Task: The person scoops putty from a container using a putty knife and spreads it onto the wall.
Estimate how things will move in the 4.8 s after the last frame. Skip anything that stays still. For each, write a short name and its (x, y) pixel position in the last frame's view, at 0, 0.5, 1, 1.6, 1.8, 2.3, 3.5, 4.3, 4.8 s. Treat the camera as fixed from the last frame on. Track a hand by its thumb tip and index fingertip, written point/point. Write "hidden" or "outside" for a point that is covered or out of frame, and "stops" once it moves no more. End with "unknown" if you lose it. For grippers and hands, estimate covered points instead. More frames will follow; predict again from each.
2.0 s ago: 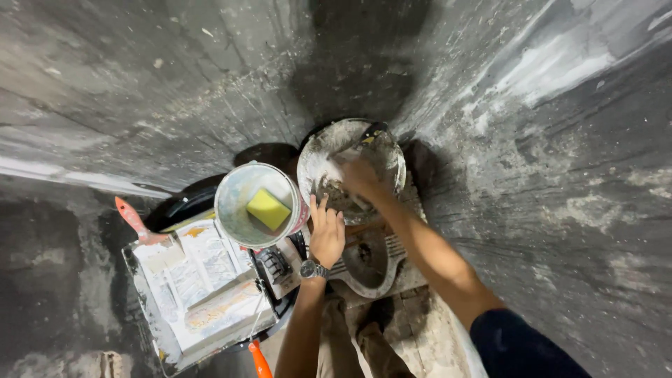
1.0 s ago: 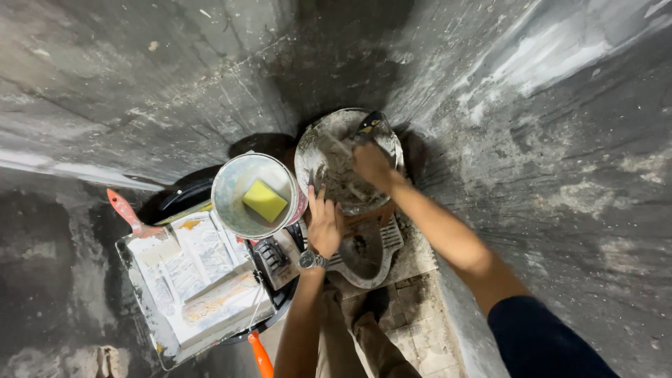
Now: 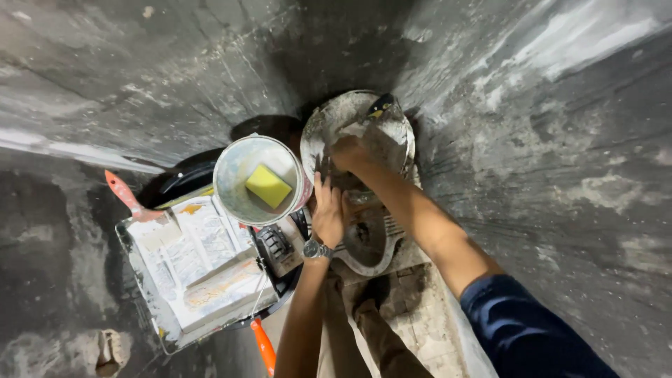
wide pink putty knife: (338, 154) (350, 143) (351, 142) (361, 126) (376, 130) (453, 115) outside outside hidden
left hand: (346, 195)/(339, 192) (348, 198)/(343, 195) (348, 198)/(342, 195) (347, 197)/(342, 194) (348, 200)/(341, 190) (347, 161)/(327, 125) unknown
right hand: (339, 161)/(339, 154) (347, 159)/(346, 151) (366, 145)/(367, 137) (368, 134)/(369, 127) (383, 136)/(387, 134) (472, 131)/(460, 123) outside unknown

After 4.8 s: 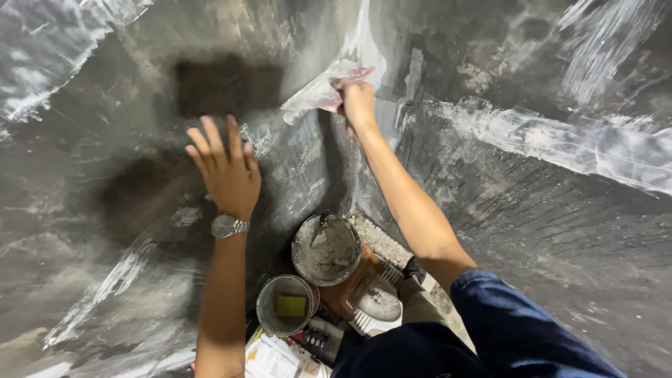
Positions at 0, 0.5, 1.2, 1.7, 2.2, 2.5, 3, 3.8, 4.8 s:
wide pink putty knife: (328, 89) (318, 101) (314, 121) (318, 119) (331, 100) (320, 84) (328, 83) (343, 72) (294, 116)
left hand: (246, 143)/(227, 118) (244, 148)/(241, 120) (237, 165)/(238, 123) (242, 167)/(236, 127) (244, 170)/(236, 134) (256, 181)/(243, 149) (252, 185)/(233, 152) (247, 188)/(232, 155) (232, 201)/(219, 171)
right hand: (339, 82)/(333, 90) (329, 89)/(322, 96) (316, 112)/(312, 125) (323, 108)/(316, 115) (340, 91)/(332, 96) (326, 71)/(323, 81) (336, 66)/(332, 75) (347, 65)/(338, 64) (295, 111)/(288, 119)

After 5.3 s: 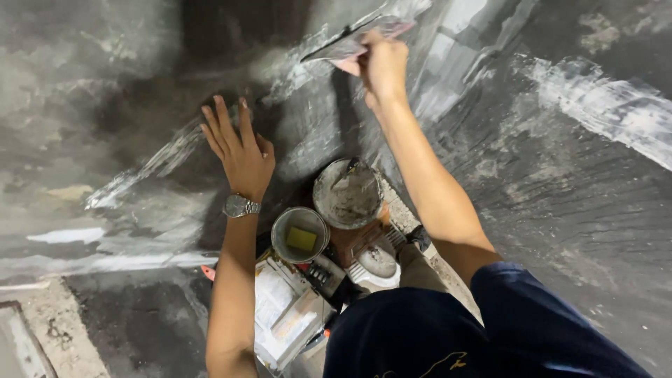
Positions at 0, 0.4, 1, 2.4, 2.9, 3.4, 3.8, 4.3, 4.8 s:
wide pink putty knife: (355, 44) (362, 69) (333, 62) (309, 85) (291, 80) (294, 110) (286, 82) (275, 79) (256, 59)
left hand: (254, 136)/(241, 100) (241, 146)/(220, 112) (235, 155)/(205, 124) (204, 173)/(163, 147) (203, 177)/(162, 148) (199, 161)/(167, 120) (195, 160)/(157, 122) (176, 165)/(149, 128) (180, 171)/(136, 140)
right hand: (366, 36)/(354, 39) (375, 65)/(367, 68) (344, 47)/(336, 55) (319, 88)/(310, 90) (301, 95)/(289, 93) (298, 111)/(290, 113) (293, 92)/(286, 100) (276, 71)/(274, 78) (256, 50)/(239, 65)

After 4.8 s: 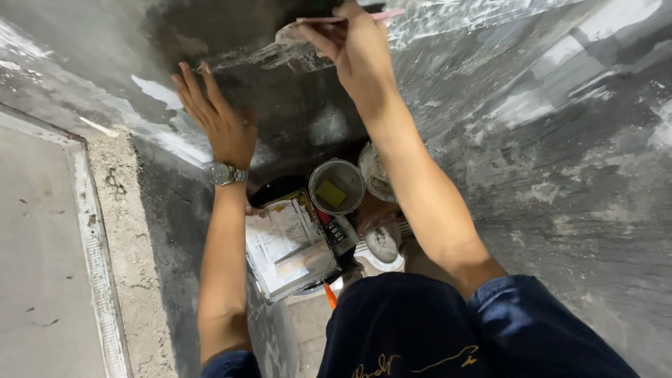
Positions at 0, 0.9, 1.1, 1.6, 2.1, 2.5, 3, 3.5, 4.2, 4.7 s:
wide pink putty knife: (338, 23) (315, 84) (297, 44) (301, 67) (306, 72) (319, 114) (298, 23) (277, 65) (281, 99) (412, 5)
left hand: (234, 108)/(204, 67) (219, 123)/(178, 75) (214, 126)/(173, 79) (218, 124)/(180, 78) (227, 127)/(193, 83) (226, 123)/(195, 76) (217, 127)/(184, 76) (205, 135)/(174, 93) (202, 135)/(170, 92) (218, 94)/(180, 39)
right hand: (342, 13)/(320, 24) (301, 81)/(297, 87) (286, 34)/(274, 41) (303, 55)/(287, 59) (308, 90)/(302, 80) (321, 135)/(313, 125) (293, 49)/(285, 45) (281, 90)/(280, 81) (277, 107)/(277, 100) (380, 49)/(387, 19)

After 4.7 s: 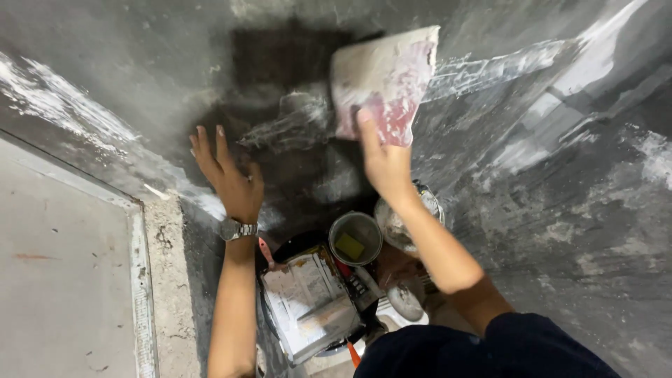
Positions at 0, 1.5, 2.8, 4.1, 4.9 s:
wide pink putty knife: (383, 84) outside outside outside outside
left hand: (244, 161)/(216, 126) outside (216, 6)/outside outside (233, 5)/outside
right hand: (363, 117)/(367, 95) outside (294, 28)/outside (333, 28)/outside outside

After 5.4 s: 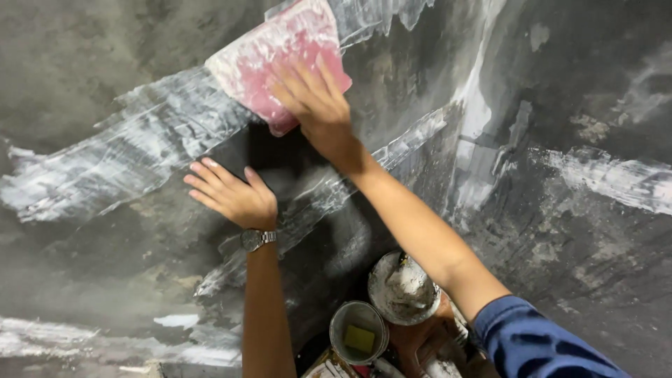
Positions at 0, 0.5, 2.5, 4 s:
wide pink putty knife: (281, 63) (298, 76) hidden (341, 39)
left hand: (251, 167)/(206, 158) (253, 172)/(210, 163) (254, 184)/(214, 176) (329, 137)/(310, 112)
right hand: (296, 107)/(273, 85) (313, 126)/(294, 102) unknown

